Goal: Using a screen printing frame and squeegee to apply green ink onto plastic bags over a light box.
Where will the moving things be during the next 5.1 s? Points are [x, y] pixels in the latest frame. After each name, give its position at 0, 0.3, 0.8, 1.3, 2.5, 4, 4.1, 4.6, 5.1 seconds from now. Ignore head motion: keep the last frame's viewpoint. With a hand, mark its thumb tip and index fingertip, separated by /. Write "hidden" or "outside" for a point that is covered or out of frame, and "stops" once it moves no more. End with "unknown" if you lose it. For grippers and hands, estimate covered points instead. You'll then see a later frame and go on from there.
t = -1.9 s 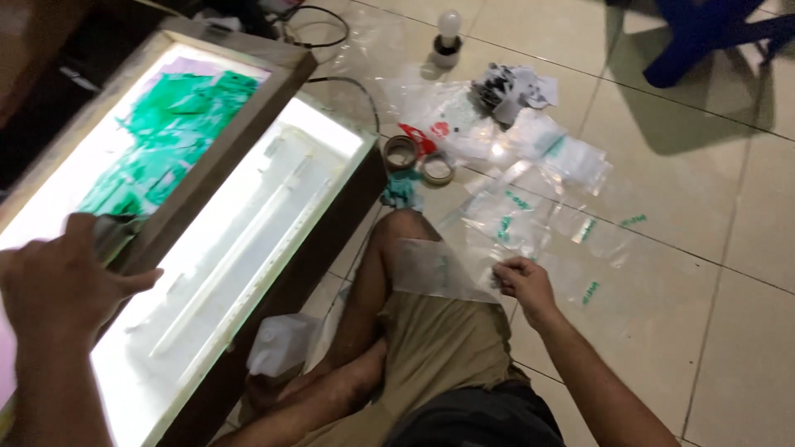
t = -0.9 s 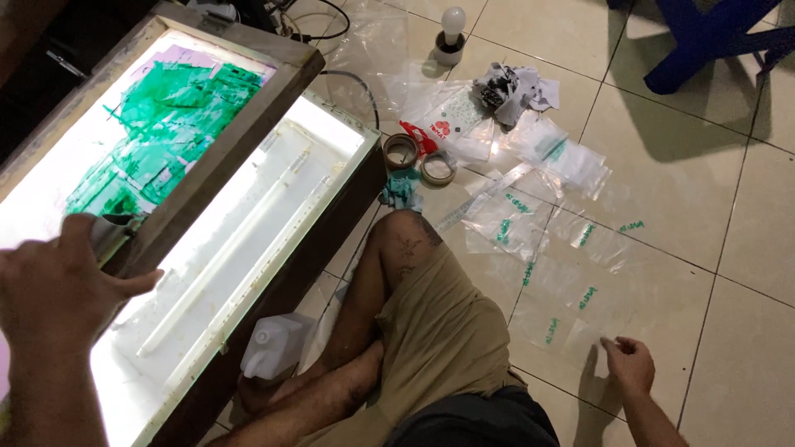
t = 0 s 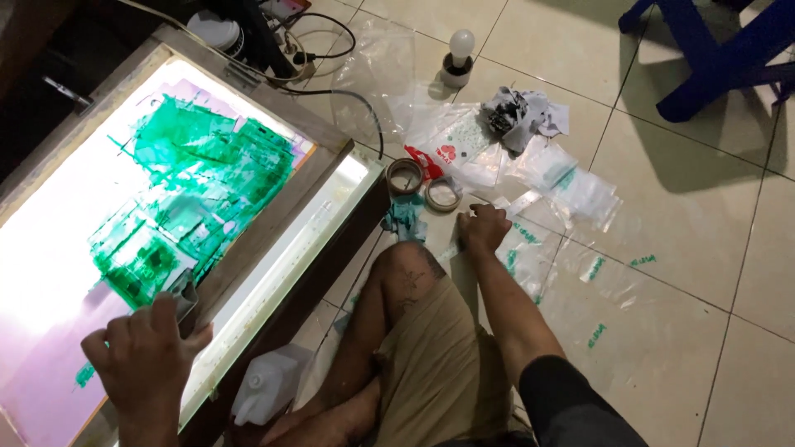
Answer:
wooden screen printing frame: [130, 236] [129, 237] [123, 238] [121, 239] [51, 248] outside outside outside outside
small metal squeegee: [184, 302] [185, 300] [185, 300] [187, 300] [108, 252] outside outside outside outside
clear plastic bag: hidden hidden [481, 176] [471, 177] [172, 371] [129, 317] [144, 314] [127, 322] [157, 315]
left hand: [210, 332]/[163, 314] [204, 327]/[167, 314] [209, 328]/[167, 311] [208, 327]/[167, 313] [131, 307]/[73, 265] outside outside outside outside
right hand: [463, 213]/[470, 208] [462, 206]/[467, 205] [460, 205]/[469, 194] [463, 198]/[470, 198] [234, 330]/[225, 336] [177, 302]/[186, 295] [185, 315]/[197, 299] [119, 403]/[119, 398] [169, 319]/[160, 271]

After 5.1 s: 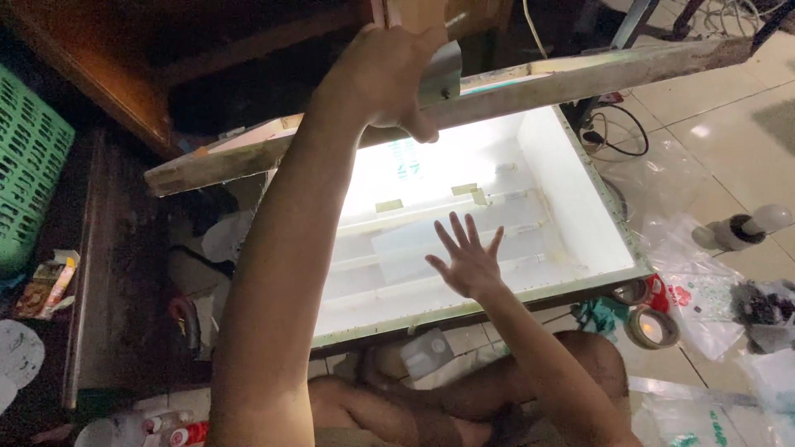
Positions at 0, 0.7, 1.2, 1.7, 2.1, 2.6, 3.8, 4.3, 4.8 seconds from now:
small metal squeegee: [441, 73] [439, 80] [438, 82] [441, 84] [441, 84] [442, 86] [444, 90] stops
clear plastic bag: [425, 248] [424, 246] [431, 231] [428, 231] [435, 226] [441, 221] [434, 223] [425, 224] [424, 224]
left hand: [431, 143]/[436, 52] [426, 146]/[433, 61] [425, 152]/[431, 73] [428, 153]/[430, 75] [428, 153]/[430, 72] [430, 155]/[430, 80] [433, 158]/[434, 83] stops
right hand: [427, 256]/[437, 220] [455, 215]/[460, 215] [466, 202]/[471, 189] [470, 199]/[473, 196] [481, 198]/[484, 196] [492, 199]/[495, 197] [476, 213]/[480, 204] [414, 237]/[428, 206] [414, 237]/[428, 205]

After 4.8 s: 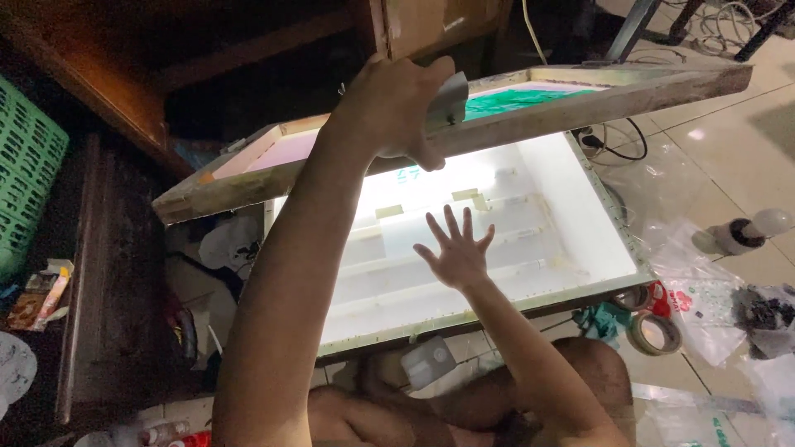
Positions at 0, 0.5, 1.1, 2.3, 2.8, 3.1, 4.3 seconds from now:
wooden screen printing frame: [453, 120] [453, 123] [453, 125] [453, 130] [440, 202] [443, 204] [433, 198]
small metal squeegee: [448, 101] [447, 105] [448, 107] [447, 115] [442, 258] [444, 262] [430, 192]
left hand: [436, 171]/[438, 95] [433, 176]/[436, 101] [433, 175]/[436, 100] [433, 180]/[445, 90] [442, 270]/[450, 269] [448, 279]/[453, 276] [423, 304]/[402, 298]
right hand: [416, 245]/[429, 212] [426, 235]/[450, 206] [430, 233]/[458, 207] [443, 229]/[471, 207] [521, 305]/[541, 292] [486, 301]/[480, 280] [446, 190]/[438, 187]

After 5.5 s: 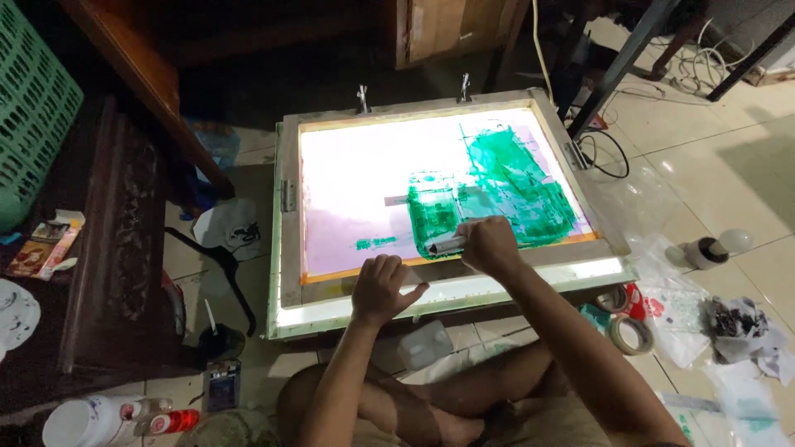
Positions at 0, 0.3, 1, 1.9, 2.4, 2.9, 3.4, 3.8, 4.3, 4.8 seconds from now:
wooden screen printing frame: [437, 194] [441, 190] [450, 191] [466, 172] [476, 135] [477, 122] [474, 135] [467, 162] [455, 176] [460, 186]
small metal squeegee: [450, 243] [447, 256] [460, 254] [459, 210] [486, 137] [485, 109] [486, 132] [477, 169] [470, 198] [458, 237]
clear plastic bag: [436, 220] [436, 220] [436, 220] [436, 220] [436, 220] [438, 219] [462, 230] [497, 261] [605, 388] outside
left hand: [420, 284]/[404, 274] [442, 281]/[441, 255] [444, 276]/[449, 257] [442, 242]/[465, 216] [462, 191]/[480, 127] [463, 170]/[473, 99] [460, 188]/[478, 130] [455, 221]/[471, 164] [455, 252]/[457, 191] [442, 272]/[462, 233]
right hand: [467, 244]/[457, 241] [457, 258]/[448, 252] [498, 270]/[492, 240] [502, 255]/[516, 274] [485, 229]/[490, 228] [475, 223]/[477, 225] [498, 248]/[506, 249] [532, 290]/[544, 287] [645, 433]/[667, 436] outside

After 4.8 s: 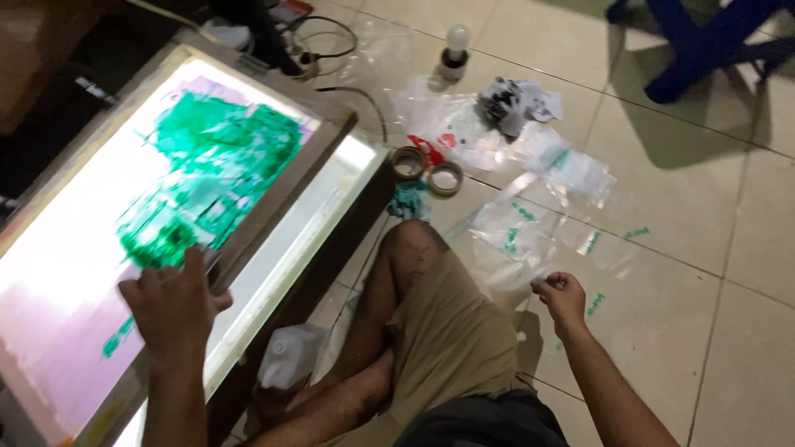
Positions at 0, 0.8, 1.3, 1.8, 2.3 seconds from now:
wooden screen printing frame: [147, 221] [158, 203] [174, 205] [168, 208] [148, 232]
clear plastic bag: [499, 267] [590, 302] [643, 301] [654, 324] [654, 324]
left hand: [227, 299]/[195, 260] [226, 304]/[180, 274] [222, 300]/[178, 277] [241, 304]/[206, 269] [235, 309]/[204, 288]
right hand: [534, 282]/[548, 280] [623, 297]/[618, 291] [699, 322]/[700, 326] [692, 360]/[710, 361] [522, 242]/[519, 235]

